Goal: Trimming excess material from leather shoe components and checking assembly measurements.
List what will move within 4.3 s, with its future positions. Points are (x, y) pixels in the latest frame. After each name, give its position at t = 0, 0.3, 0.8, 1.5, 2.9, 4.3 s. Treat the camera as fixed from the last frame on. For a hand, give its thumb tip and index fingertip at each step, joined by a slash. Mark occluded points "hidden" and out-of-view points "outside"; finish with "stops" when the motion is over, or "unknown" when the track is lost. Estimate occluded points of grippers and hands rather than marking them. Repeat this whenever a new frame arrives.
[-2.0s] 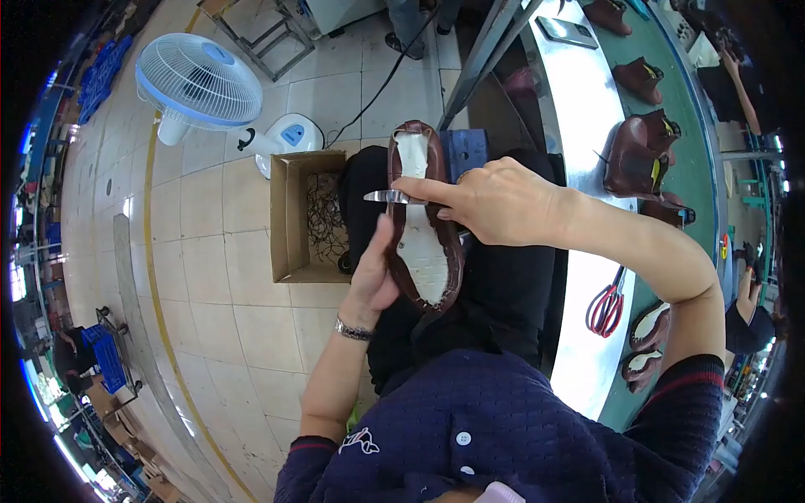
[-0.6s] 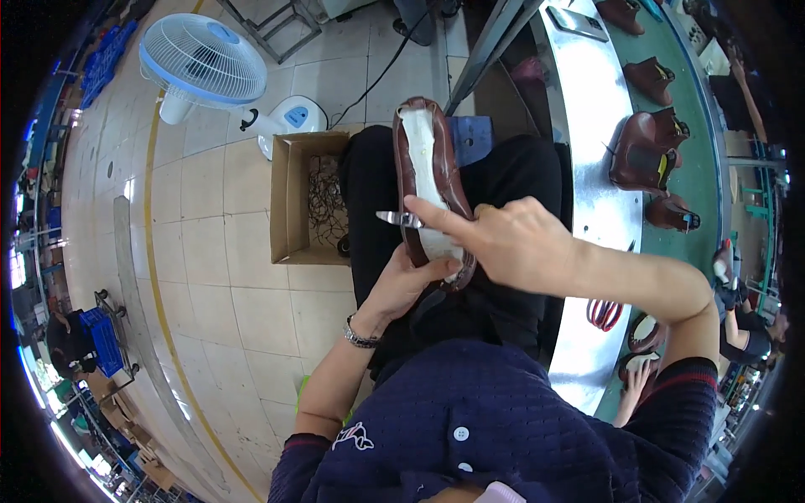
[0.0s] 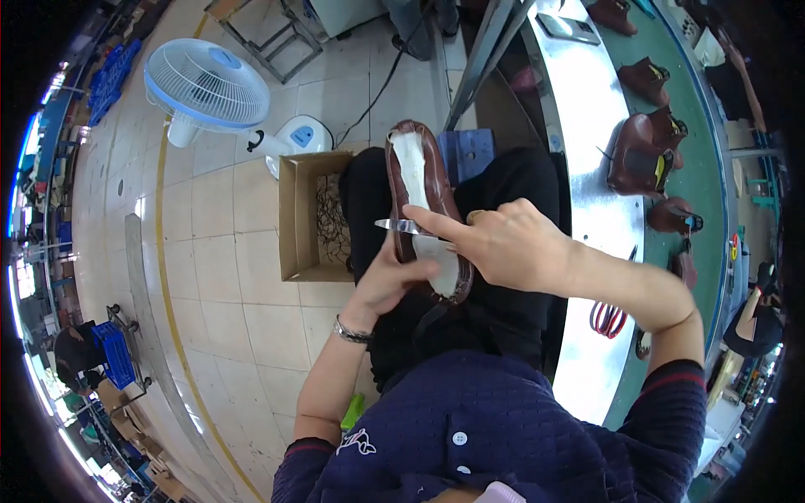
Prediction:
brown leather boot on a last: (425, 201) (437, 217) (474, 259) (482, 272) (671, 227) (679, 264)
brown leather boot on a last: (673, 218) (673, 218) (673, 218) (673, 218) (673, 218) (544, 293)
green-handled lasting pliers: (413, 228) (523, 219) (533, 310) (534, 312) (657, 291) (657, 291)
left hand: (436, 261)/(430, 218) (448, 205)/(431, 174) (470, 320)/(445, 213) (496, 253)/(481, 239) (477, 176)/(517, 186) (554, 330)/(598, 250)
right hand: (467, 249)/(415, 202) (536, 219)/(517, 207) (522, 300)/(513, 315) (514, 303)/(509, 329) (673, 314)/(661, 290) (670, 251)/(657, 262)

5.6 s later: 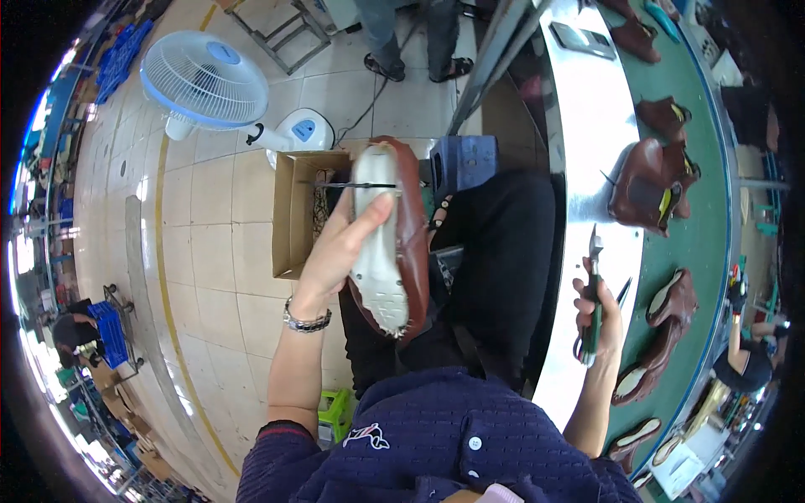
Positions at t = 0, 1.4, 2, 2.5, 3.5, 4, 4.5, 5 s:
brown leather boot on a last: (387, 239) (438, 241) (451, 231) (441, 226) (432, 199) (451, 180) (435, 193) (432, 220)
green-handled lasting pliers: (592, 289) (459, 191) (410, 147) (373, 121) hidden hidden hidden (600, 259)
red-handled scissors: (616, 306) (616, 306) (616, 306) (616, 306) hidden hidden hidden (598, 350)
thin black tie strip: (365, 185) (408, 196) (422, 181) (412, 177) (419, 151) (411, 143) (418, 158) (411, 165)
left hand: (387, 198)/(384, 184) (388, 186)/(394, 164) (396, 184)/(403, 156) (391, 173)/(369, 155) (398, 145)/(419, 128) (422, 180)/(404, 172) (396, 180)/(395, 195) (392, 231)/(389, 243)
right hand: (606, 282)/(585, 262) (476, 219)/(455, 164) (454, 170)/(416, 108) (427, 160)/(396, 78) (587, 229)/(599, 207) (607, 247)/(620, 232) (508, 140)/(535, 121) (601, 345)/(594, 334)

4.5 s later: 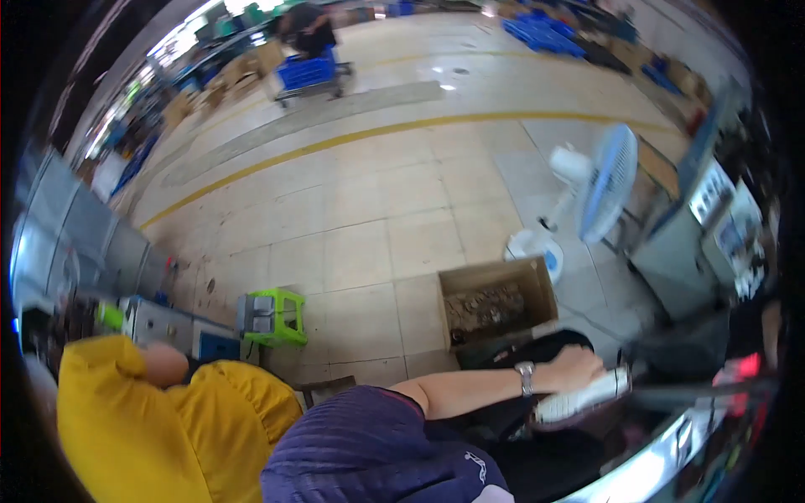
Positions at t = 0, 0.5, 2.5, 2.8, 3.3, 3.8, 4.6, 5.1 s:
brown leather boot on a last: (581, 399) (570, 407) (571, 412) (586, 423) (618, 413) (606, 406) stops
green-handled lasting pliers: hidden outside outside outside (623, 478) (631, 462) (682, 437) (673, 437)
left hand: (601, 376)/(586, 378) (583, 390)/(565, 388) (562, 304)/(570, 279) (600, 449)/(624, 433) (649, 410)/(642, 403) (601, 430)/(646, 407) (605, 424)/(638, 412) (604, 426)/(636, 414)
right hand: (626, 425)/(639, 434) outside outside outside (600, 486)/(621, 474) (619, 456)/(637, 436) (641, 448)/(665, 428) (640, 444)/(665, 430)

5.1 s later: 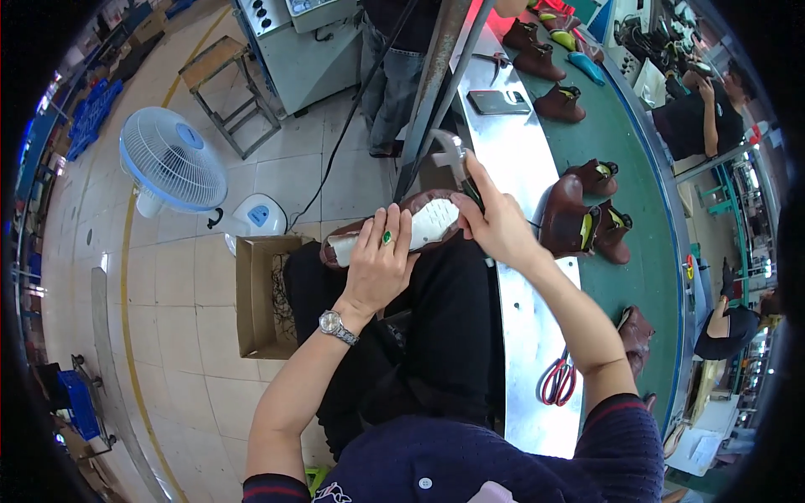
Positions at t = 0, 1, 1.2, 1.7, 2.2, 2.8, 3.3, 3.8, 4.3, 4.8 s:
brown leather boot on a last: (396, 230) (396, 231) (398, 227) (400, 225) (397, 224) (394, 224) (365, 293) (353, 293) (343, 304) (345, 309)
green-handled lasting pliers: (460, 170) (425, 209) (422, 207) (396, 212) (388, 202) (364, 208) (421, 302) (331, 315) (340, 320) (265, 263)
left hand: (409, 255)/(406, 213) (414, 252)/(406, 216) (415, 248)/(404, 216) (390, 252)/(380, 213) (374, 258)/(357, 212) (362, 264)/(343, 220) (364, 322)/(324, 277) (332, 323)/(329, 317) (305, 285)/(340, 279) (328, 281)/(339, 265)
right hand: (454, 213)/(452, 167) (445, 231)/(430, 188) (438, 235)/(427, 190) (423, 241)/(404, 194) (407, 241)/(399, 179) (381, 253)/(379, 191) (424, 334)/(425, 289) (391, 340)/(344, 301) (394, 335)/(347, 304) (325, 269)/(272, 251)

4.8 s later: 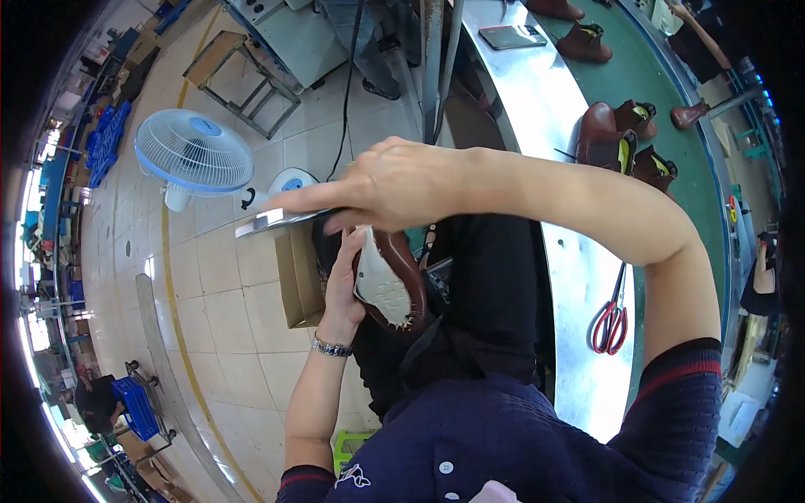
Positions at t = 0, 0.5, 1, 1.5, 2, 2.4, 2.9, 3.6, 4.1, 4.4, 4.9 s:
brown leather boot on a last: (384, 264) (381, 255) (385, 246) (393, 244) (384, 248) (383, 248) (383, 242) (394, 238) (480, 170) (563, 186) (568, 193)
green-handled lasting pliers: (283, 220) (329, 227) (358, 240) (385, 292) (357, 269) (334, 273) (356, 311) (452, 266) (590, 265) (607, 258) (607, 244)
left hand: (360, 235)/(370, 219) (369, 239)/(373, 216) (370, 260)/(379, 235) (363, 263)/(398, 240) (387, 269)/(401, 249) (346, 279)/(397, 256) (421, 308)/(417, 275) (361, 232)/(378, 212) (493, 250)/(447, 137) (554, 244)/(548, 133) (565, 260)/(566, 142)
right hand: (347, 217)/(289, 206) (385, 226)/(339, 216) (399, 247)/(359, 223) (434, 264)/(378, 270) (411, 251)/(348, 251) (413, 278)/(338, 249) (420, 297)/(346, 297) (461, 293)/(441, 249) (569, 286)/(571, 257) (602, 248)/(578, 265) (592, 257)/(604, 281)

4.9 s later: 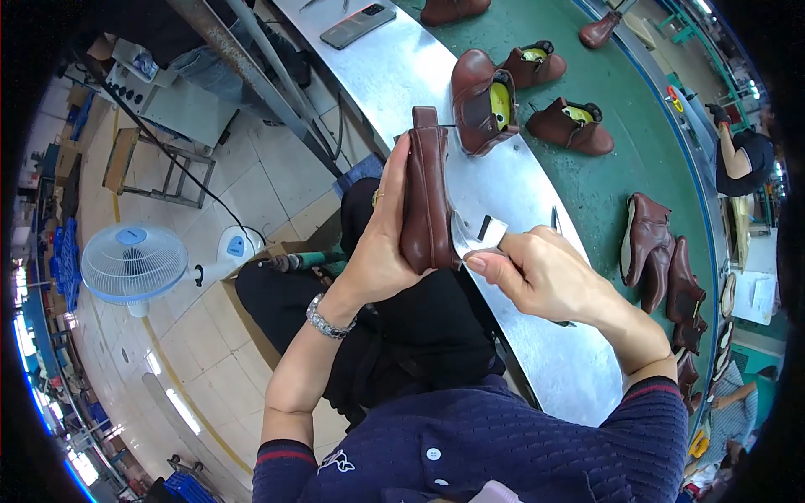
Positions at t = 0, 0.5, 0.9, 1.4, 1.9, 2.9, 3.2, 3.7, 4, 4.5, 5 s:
brown leather boot on a last: (428, 195) (412, 187) (342, 207) (590, 190) (628, 193) stops
brown boot with yellow-green last: (570, 127) (570, 127) (570, 127) (570, 127) (570, 127) (481, 133) (479, 148) (464, 135) (439, 98) (422, 233) (323, 262)
brown boot with yellow-green last and black tie: (484, 103) (484, 103) (484, 103) (484, 103) (484, 103) (484, 103) (484, 103) (448, 95) (421, 59) (416, 64) (416, 64)
green-handled lasting pliers: (488, 241) (474, 254) (509, 250) (534, 252) stops
left hand: (453, 268)/(404, 140) (438, 268)/(378, 141) (348, 259)/(315, 194) (483, 340)/(524, 169) outside (436, 262)/(454, 222) (239, 460)/outside (282, 455)/outside (263, 423)/outside (402, 276)/(395, 179) (358, 320)/(293, 241)
right hand: (471, 264)/(510, 274) (457, 270)/(465, 294) (499, 268)/(504, 234) (604, 277)/(629, 232) (581, 146)/(594, 134) (432, 144)/(440, 142) (457, 175)/(470, 166) (440, 157)/(458, 143) (412, 117)/(427, 104) (460, 207)/(467, 176) (485, 234)/(493, 198)

